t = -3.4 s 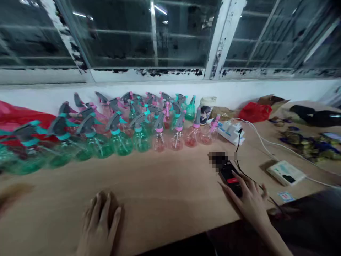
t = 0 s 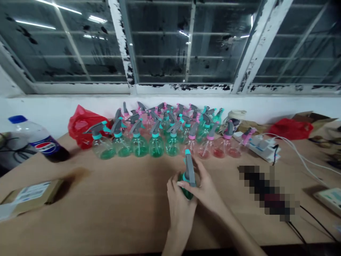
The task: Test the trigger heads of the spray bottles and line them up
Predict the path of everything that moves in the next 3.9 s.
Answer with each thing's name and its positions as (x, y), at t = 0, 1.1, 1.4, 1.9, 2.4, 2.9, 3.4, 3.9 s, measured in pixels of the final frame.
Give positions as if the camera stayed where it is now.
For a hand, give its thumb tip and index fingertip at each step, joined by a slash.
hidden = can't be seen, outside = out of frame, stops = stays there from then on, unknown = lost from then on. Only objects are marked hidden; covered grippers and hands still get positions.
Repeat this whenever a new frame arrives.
green spray bottle with grey trigger head: (188, 179) (220, 182) (215, 180) (212, 179) (209, 180) (208, 180) (209, 175) (209, 174)
left hand: (195, 192)/(183, 173) (206, 211)/(194, 182) (188, 203)/(186, 189) (204, 209)/(192, 180) (206, 208)/(195, 180) (200, 211)/(188, 181) (183, 198)/(184, 186) (182, 197)/(184, 187)
right hand: (181, 182)/(189, 156) (210, 168)/(205, 167) (206, 169)/(199, 162) (206, 174)/(199, 164) (204, 176)/(197, 162) (200, 170)/(196, 165) (199, 170)/(197, 165) (199, 172)/(197, 173)

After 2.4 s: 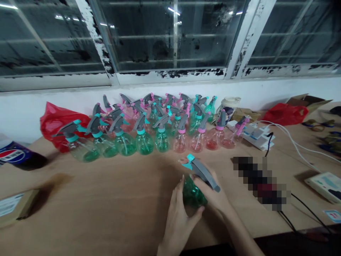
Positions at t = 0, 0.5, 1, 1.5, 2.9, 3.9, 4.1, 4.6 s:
left hand: (197, 207)/(185, 180) (191, 211)/(178, 181) (172, 200)/(173, 187) (172, 199)/(173, 187) (171, 197)/(169, 183) stops
right hand: (192, 177)/(185, 162) (188, 172)/(184, 165) (187, 172)/(185, 165) (187, 174)/(185, 174) (186, 175)/(183, 163) (187, 176)/(184, 171) (187, 176)/(183, 165) (187, 172)/(185, 171)

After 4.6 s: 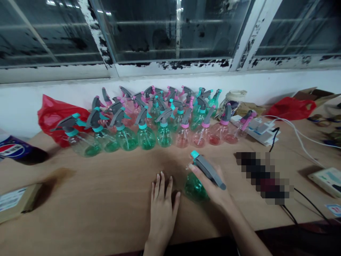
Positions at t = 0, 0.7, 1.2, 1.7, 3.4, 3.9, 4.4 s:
green spray bottle with grey trigger head: (198, 181) (199, 181) (192, 185) (132, 210) (45, 160) (61, 154) (60, 148)
green spray bottle with grey trigger head: (81, 140) (81, 140) (81, 140) (81, 140) (71, 158) (112, 186) (158, 200)
left hand: (175, 192)/(172, 177) (175, 191)/(173, 177) (174, 200)/(171, 179) (143, 219)/(135, 196) (43, 159)/(40, 156) (60, 153)/(55, 148) (146, 226)/(137, 189)
right hand: (191, 167)/(189, 166) (191, 170)/(187, 164) (182, 174)/(179, 166) (104, 216)/(110, 181) (58, 154)/(65, 145) (107, 187)/(106, 181) (160, 209)/(147, 195)

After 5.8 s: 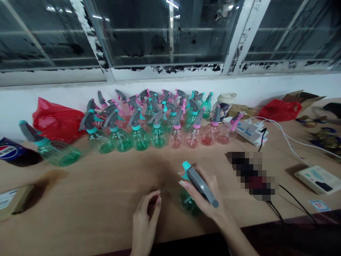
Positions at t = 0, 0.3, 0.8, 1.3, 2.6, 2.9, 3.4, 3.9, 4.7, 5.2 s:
green spray bottle with grey trigger head: (192, 195) (191, 193) (188, 191) (188, 191) (187, 191) (187, 192) (187, 191) (187, 189) stops
right hand: (183, 182)/(183, 177) (181, 182)/(179, 174) (181, 183)/(177, 168) (182, 180)/(178, 174) (182, 178)/(177, 181) (182, 181)/(176, 168) (182, 181)/(175, 165) (181, 177)/(178, 175) (180, 178)/(175, 167) (177, 178)/(175, 170)

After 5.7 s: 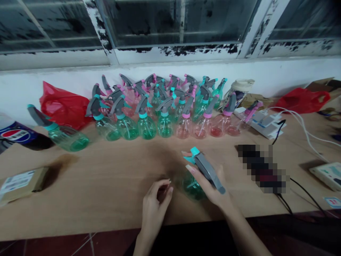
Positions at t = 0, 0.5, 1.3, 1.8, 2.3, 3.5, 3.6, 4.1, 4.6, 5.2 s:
green spray bottle with grey trigger head: (196, 178) (187, 176) (112, 171) (98, 151) (87, 136) (82, 130) stops
green spray bottle with grey trigger head: (106, 124) (106, 124) (106, 124) (106, 124) (106, 124) (106, 131) (105, 134) (142, 171) (198, 181) (205, 182)
left hand: (170, 189)/(170, 183) (192, 201)/(178, 171) (108, 180)/(102, 169) unknown
right hand: (190, 169)/(185, 158) (176, 170)/(177, 153) (110, 197)/(125, 154) (144, 175)/(148, 167) (157, 193)/(160, 192) (168, 205)/(170, 200) (167, 205)/(169, 199) (155, 199)/(160, 166) (188, 172)/(192, 151) (199, 171)/(193, 162)

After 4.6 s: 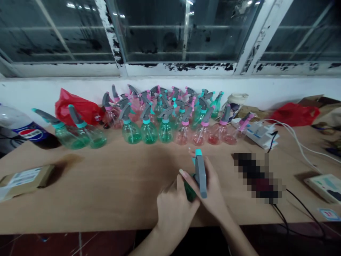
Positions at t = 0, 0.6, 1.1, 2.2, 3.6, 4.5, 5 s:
left hand: (190, 191)/(185, 184) (165, 183)/(162, 180) (165, 184)/(164, 182) (162, 182)/(164, 182) (164, 182)/(165, 182) (166, 184)/(166, 183) (168, 184)/(167, 184)
right hand: (184, 173)/(189, 154) (194, 173)/(189, 164) (191, 171)/(186, 161) (191, 175)/(188, 165) (190, 178)/(188, 155) (191, 174)/(187, 169) (190, 176)/(187, 156)

